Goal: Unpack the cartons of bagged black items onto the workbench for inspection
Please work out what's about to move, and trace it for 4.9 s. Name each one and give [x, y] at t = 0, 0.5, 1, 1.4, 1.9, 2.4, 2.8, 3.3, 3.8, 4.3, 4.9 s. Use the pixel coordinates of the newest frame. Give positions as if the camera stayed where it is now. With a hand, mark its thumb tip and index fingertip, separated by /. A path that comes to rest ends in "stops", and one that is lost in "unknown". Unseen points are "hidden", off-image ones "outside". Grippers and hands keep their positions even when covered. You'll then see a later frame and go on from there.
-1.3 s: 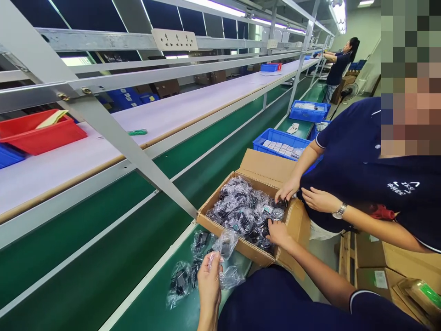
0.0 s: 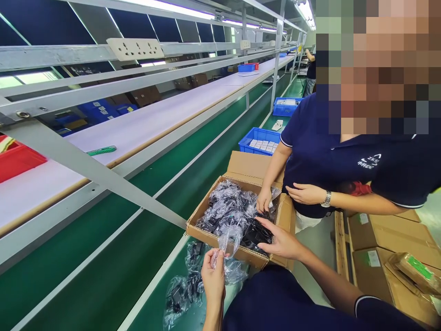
black device with cord: [263, 237] [252, 248] [245, 252] [244, 251] [237, 273] [220, 277] [213, 276] hidden hidden hidden hidden
clear plastic bag: [229, 241] [229, 240] [225, 252] [222, 250] [217, 268] [209, 281] [207, 286] hidden hidden hidden hidden
black device with cord: hidden hidden hidden hidden hidden hidden hidden hidden [262, 228] [260, 225] [249, 241]
clear plastic bag: hidden hidden hidden hidden hidden hidden hidden [202, 294] [202, 302] [226, 287] [244, 280]
left hand: [223, 251]/[218, 251] [223, 249]/[220, 251] [240, 258]/[241, 265] [237, 260]/[239, 265] [227, 271]/[229, 274] [204, 277]/[204, 274] [198, 281]/[197, 279] [197, 274]/[195, 274] [192, 280]/[191, 280] [223, 256]/[224, 260] [234, 246]/[237, 241]
right hand: [260, 245]/[255, 218] [254, 255]/[244, 240] [242, 258]/[237, 251] [240, 241]/[237, 249] [225, 265]/[231, 273] [228, 291]/[220, 269] [225, 282]/[225, 286] unknown

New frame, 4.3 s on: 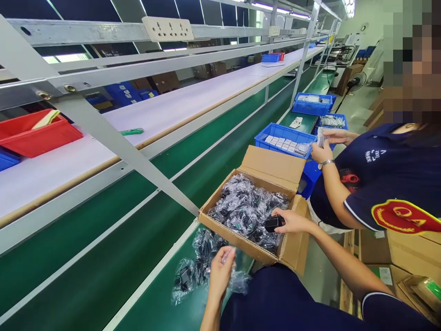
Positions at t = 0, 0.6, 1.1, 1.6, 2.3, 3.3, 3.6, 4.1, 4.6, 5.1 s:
black device with cord: [274, 223] [265, 239] [283, 252] [281, 292] [260, 246] [251, 258] [252, 256] [250, 263] [202, 270] [202, 270]
clear plastic bag: [236, 279] [256, 275] [232, 233] [238, 229] [238, 232] [228, 236] [228, 254] [231, 262] hidden hidden
left hand: [236, 249]/[235, 252] [248, 241]/[250, 236] [233, 232]/[222, 228] [251, 237]/[246, 236] [247, 244]/[245, 251] [237, 252]/[238, 250] [247, 261]/[251, 258] [244, 266]/[246, 268] [213, 263]/[211, 262] [185, 275]/[182, 275]
right hand: [278, 231]/[273, 218] [269, 249]/[266, 231] [288, 248]/[274, 248] [280, 308]/[280, 293] [256, 257]/[250, 243] [249, 266]/[241, 238] [245, 264]/[243, 254] [245, 268]/[244, 265] [267, 224]/[265, 215] [265, 213]/[262, 217]

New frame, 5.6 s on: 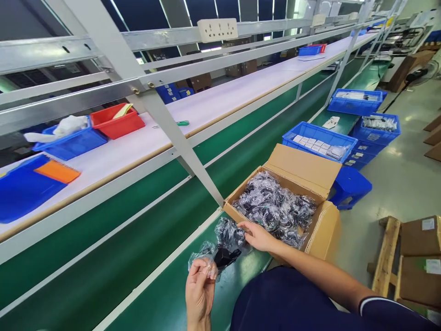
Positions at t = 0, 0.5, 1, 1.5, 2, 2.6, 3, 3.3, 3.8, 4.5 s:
bagged black device: [238, 236] [232, 256] [234, 254] [251, 240] [246, 236] [229, 247] [230, 242] [225, 246] [227, 241] [233, 252]
left hand: [207, 266]/[205, 270] [240, 267]/[243, 271] [236, 266]/[237, 269] [223, 254]/[220, 256] [252, 252]/[236, 231] [233, 250]/[223, 239] [235, 241]/[231, 235] [231, 245]/[227, 238] [232, 239]/[225, 235] [223, 236]/[226, 235]
right hand: [242, 235]/[237, 229] [231, 262]/[234, 263] [233, 266]/[229, 252] [257, 236]/[250, 228] [254, 236]/[253, 238] [260, 200]/[258, 199] [243, 211]/[239, 200] [247, 200]/[247, 203] [260, 198]/[258, 181] [245, 207]/[246, 194]

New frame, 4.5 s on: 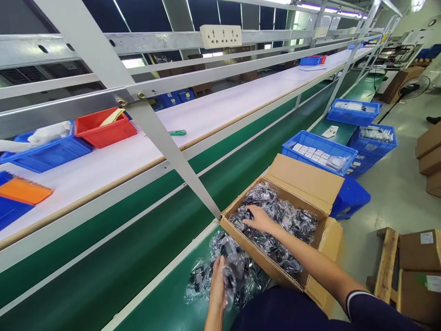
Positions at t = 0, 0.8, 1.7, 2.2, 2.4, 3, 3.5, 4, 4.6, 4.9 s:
black device with cord: hidden [319, 229] [351, 264] [325, 263] [327, 262] [292, 261] [297, 254] [301, 248] [288, 256] [287, 272]
clear plastic bag: hidden hidden hidden hidden hidden hidden [240, 257] [253, 252] [266, 233] [268, 239]
bagged black device: hidden hidden [286, 238] [292, 260] hidden hidden hidden hidden hidden hidden
left hand: [220, 258]/[222, 255] [251, 245]/[246, 238] [286, 226]/[285, 229] [291, 265]/[292, 251] [297, 283]/[303, 276] [240, 247]/[237, 235] [252, 266]/[246, 247] [254, 247]/[256, 246] [246, 251]/[242, 247] [276, 256]/[273, 249]
right hand: [245, 224]/[245, 209] [320, 223]/[308, 219] [350, 256]/[336, 247] [323, 255]/[311, 247] [326, 255]/[313, 246] [298, 274]/[296, 266] [295, 264]/[292, 260] [297, 256]/[285, 250] [285, 267]/[276, 245] [285, 287]/[268, 255]

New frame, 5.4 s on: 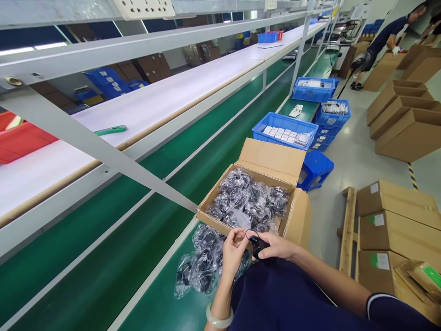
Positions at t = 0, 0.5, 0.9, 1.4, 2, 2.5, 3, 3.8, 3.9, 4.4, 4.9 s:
black device with cord: [259, 246] [259, 250] [266, 238] [253, 246] [257, 245] [254, 258] [253, 252] [255, 257] [253, 255] [251, 245] [244, 255]
clear plastic bag: [238, 222] [239, 223] [238, 226] [227, 235] [227, 245] [228, 253] [227, 250] [233, 238] [231, 237] [223, 245] [229, 255]
left hand: [248, 235]/[245, 232] [244, 236]/[245, 238] [236, 235]/[237, 238] [239, 245]/[238, 250] [248, 261]/[246, 266] [248, 264]/[246, 269] [246, 266]/[245, 270] [232, 245]/[235, 254] [239, 248]/[238, 249] [238, 257]/[239, 263] [234, 256]/[236, 262]
right hand: [260, 257]/[242, 239] [262, 265]/[242, 240] [261, 242]/[252, 222] [256, 257]/[241, 233] [254, 239]/[246, 238] [254, 271]/[253, 267] [248, 257]/[242, 251] [251, 266]/[238, 255] [250, 267]/[237, 254] [244, 237]/[237, 237] [239, 258]/[243, 260]

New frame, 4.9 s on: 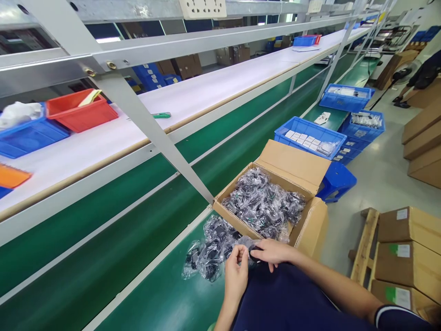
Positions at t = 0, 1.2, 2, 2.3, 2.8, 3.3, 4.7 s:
black device with cord: [256, 252] [224, 239] hidden hidden hidden hidden hidden
clear plastic bag: [243, 247] [223, 234] hidden hidden hidden hidden hidden
bagged black device: hidden hidden hidden hidden [243, 191] [240, 185] [201, 211]
left hand: [248, 250]/[248, 256] [224, 235]/[216, 231] [244, 195]/[253, 178] [246, 191]/[257, 180] [241, 202]/[246, 192] [238, 193]/[241, 181] [200, 214]/[202, 214]
right hand: [251, 253]/[254, 257] [249, 206]/[253, 190] [253, 206]/[259, 193] [252, 208]/[258, 194] [255, 211]/[259, 198] [256, 210]/[260, 197] [247, 188]/[240, 182]

